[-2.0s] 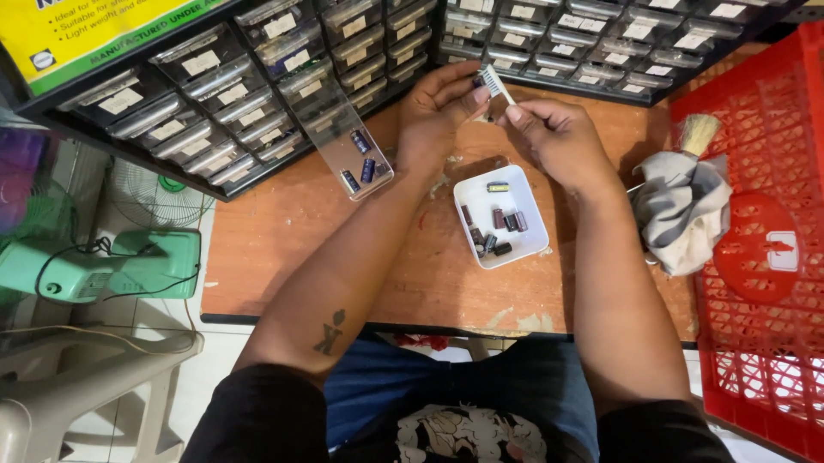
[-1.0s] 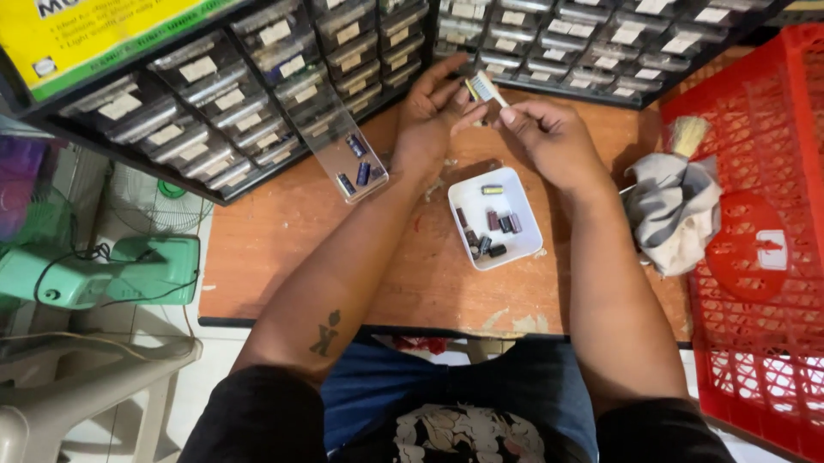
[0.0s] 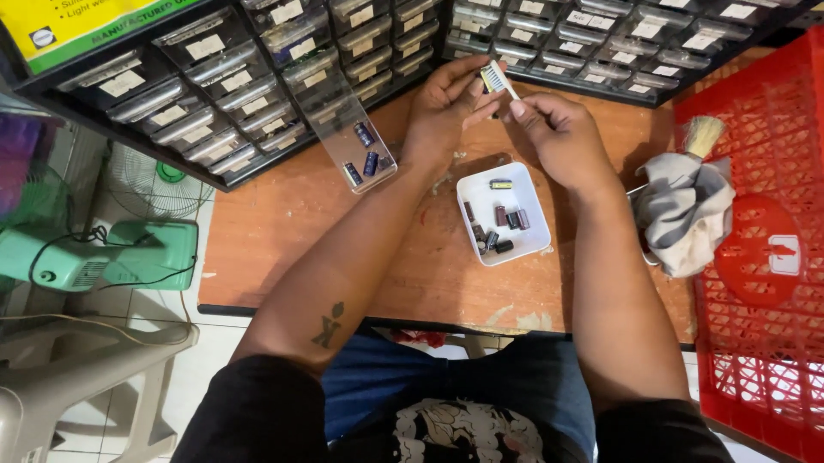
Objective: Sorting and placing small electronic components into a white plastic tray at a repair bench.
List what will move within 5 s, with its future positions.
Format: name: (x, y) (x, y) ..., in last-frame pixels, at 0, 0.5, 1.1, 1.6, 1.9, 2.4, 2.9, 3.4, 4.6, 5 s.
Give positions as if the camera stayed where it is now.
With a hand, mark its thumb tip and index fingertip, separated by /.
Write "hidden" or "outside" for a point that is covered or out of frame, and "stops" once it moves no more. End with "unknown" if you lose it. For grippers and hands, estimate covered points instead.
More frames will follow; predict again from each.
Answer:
white toothbrush: (506, 82) (506, 82) (495, 91) (503, 83) (499, 85) (502, 83) (507, 94) (529, 87) (551, 141) (548, 139)
left hand: (483, 82)/(487, 60) (485, 85)/(483, 65) (481, 83)/(485, 60) (484, 86)/(482, 65) (480, 83)/(483, 56) (482, 86)/(481, 62) (486, 86)/(483, 63) (516, 108)/(511, 75) (531, 163)/(537, 134) (529, 160)/(529, 131)
right hand: (514, 106)/(503, 113) (514, 106)/(503, 114) (504, 116)/(497, 119) (509, 108)/(502, 115) (502, 110)/(493, 112) (511, 104)/(504, 120) (515, 113)/(513, 139) (547, 97)/(529, 124) (581, 93)/(570, 120) (571, 92)/(563, 122)

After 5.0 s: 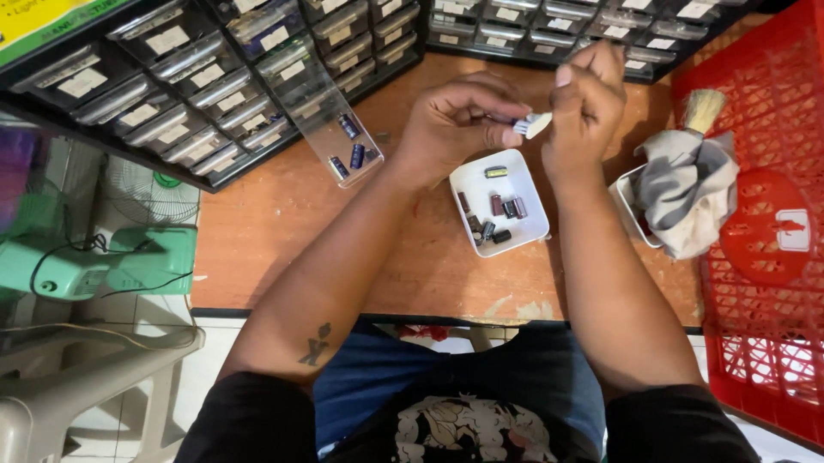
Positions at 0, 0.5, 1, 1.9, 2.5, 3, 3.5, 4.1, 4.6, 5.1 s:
white toothbrush: (542, 122) (550, 110) (535, 113) (551, 100) (551, 100) (548, 102) (547, 98) (542, 107) (547, 108) (549, 100)
blue capacitor with yellow stripe: hidden (521, 115) (509, 113) (509, 103) (511, 104) (519, 100) (517, 96) (516, 117) (516, 107) (524, 97)
left hand: (521, 145)/(519, 114) (528, 137)/(523, 105) (514, 123)/(520, 94) (516, 111)/(517, 88) (521, 115)/(521, 89) (517, 116)/(522, 87) (522, 123)/(519, 79) (528, 130)/(527, 92) (518, 120)/(528, 83) (525, 124)/(527, 79)
right hand: (563, 71)/(557, 104) (579, 60)/(577, 100) (573, 63)/(584, 103) (599, 53)/(601, 93) (597, 51)/(599, 90) (584, 55)/(587, 100) (580, 52)/(585, 93) (582, 57)/(592, 92) (590, 60)/(598, 97) (585, 51)/(594, 99)

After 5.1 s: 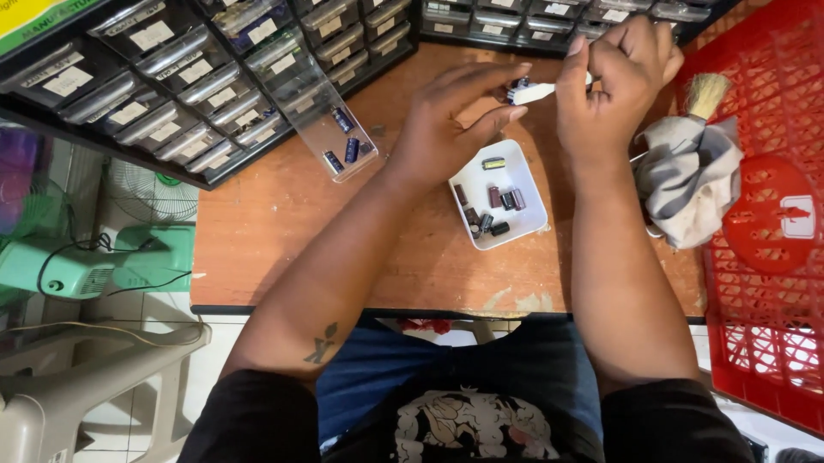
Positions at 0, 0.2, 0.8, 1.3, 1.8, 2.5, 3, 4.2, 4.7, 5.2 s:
white toothbrush: (546, 89) (546, 86) (542, 84) (533, 92) (544, 80) (536, 82) (531, 93) (523, 79) (525, 71) (517, 75)
blue capacitor with yellow stripe: (520, 86) (518, 80) (519, 80) (510, 86) (512, 99) (509, 101) (502, 83) (338, 128) (338, 148) (338, 148)
left hand: (521, 113)/(523, 67) (516, 106)/(520, 57) (513, 107)/(522, 63) (522, 118)/(515, 74) (525, 121)/(516, 82) (523, 118)/(518, 80) (520, 112)/(506, 71) (336, 123)/(316, 94) (489, 201)/(481, 179) (464, 228)/(469, 208)
right hand: (582, 37)/(592, 87) (577, 34)/(579, 77) (573, 36)/(572, 88) (561, 41)/(572, 85) (575, 31)/(586, 81) (563, 35)/(579, 84) (549, 43)/(572, 89) (558, 39)/(563, 77) (556, 41)/(566, 83) (550, 49)/(558, 84)

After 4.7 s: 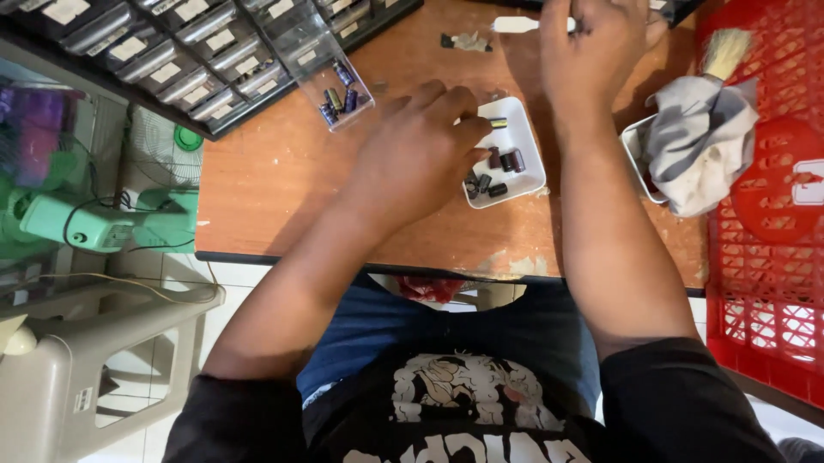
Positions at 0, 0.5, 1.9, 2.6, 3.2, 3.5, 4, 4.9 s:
left hand: (483, 156)/(475, 132) (459, 186)/(465, 166) (470, 182)/(456, 183) (460, 134)/(458, 145) (463, 141)/(476, 138) (480, 160)/(478, 150) (459, 151)/(483, 154) (493, 18)/outside
right hand: outside/(573, 37) outside/(563, 38) (547, 5)/(557, 22) unknown

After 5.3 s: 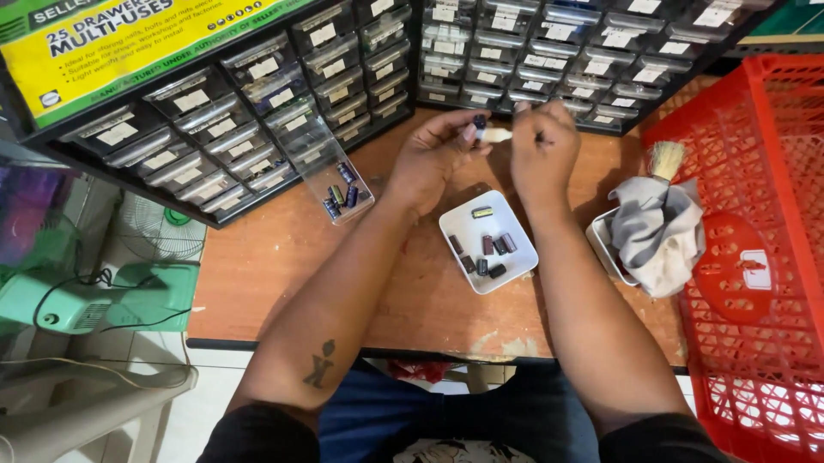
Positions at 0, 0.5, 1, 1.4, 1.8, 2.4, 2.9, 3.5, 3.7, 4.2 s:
white toothbrush: (505, 134) (506, 139) (512, 138) (501, 146) (505, 152) (510, 159) (525, 148) (517, 148) (530, 141) (518, 143)
dark blue capacitor: (479, 123) (486, 131) (492, 132) (486, 132) (491, 137) (497, 146) (494, 145) (492, 140) (491, 142) (490, 136)
left hand: (474, 128)/(477, 112) (480, 137)/(486, 121) (481, 141)/(489, 127) (477, 138)/(486, 126) (481, 140)/(491, 127) (488, 161)/(498, 139) (488, 156)/(498, 139) (486, 150)/(497, 132) (485, 148)/(495, 130) (483, 146)/(494, 127)
right hand: (524, 106)/(523, 138) (524, 107)/(522, 137) (533, 104)/(531, 136) (522, 112)/(531, 147) (538, 110)/(546, 147) (557, 117)/(563, 148) (567, 114)/(570, 143) (560, 111)/(564, 140) (566, 108)/(570, 137) (553, 111)/(557, 140)

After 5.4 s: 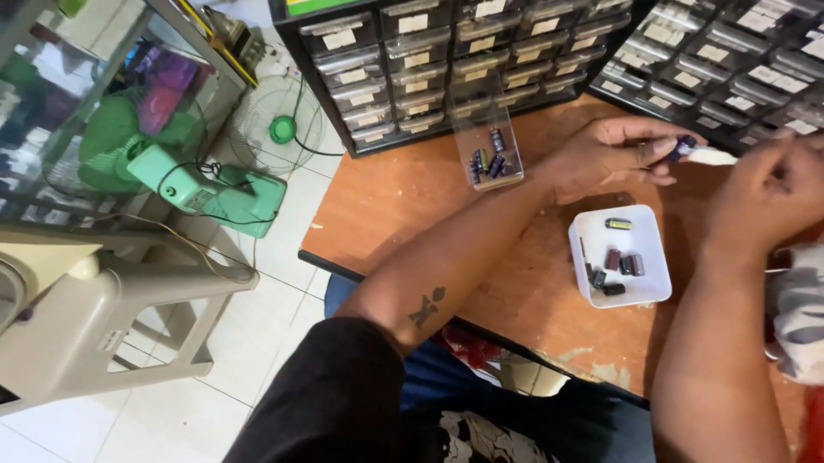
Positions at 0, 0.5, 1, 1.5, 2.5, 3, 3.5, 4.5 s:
white toothbrush: (721, 158) (710, 161) (720, 155) (717, 164) (710, 161) stops
right hand: (796, 138)/(763, 172) (775, 140)/(749, 149) (744, 154)/(744, 159) (794, 153)/(761, 176) (776, 134)/(762, 170) (774, 134)/(762, 172) (762, 135)/(747, 174) (773, 132)/(755, 166)

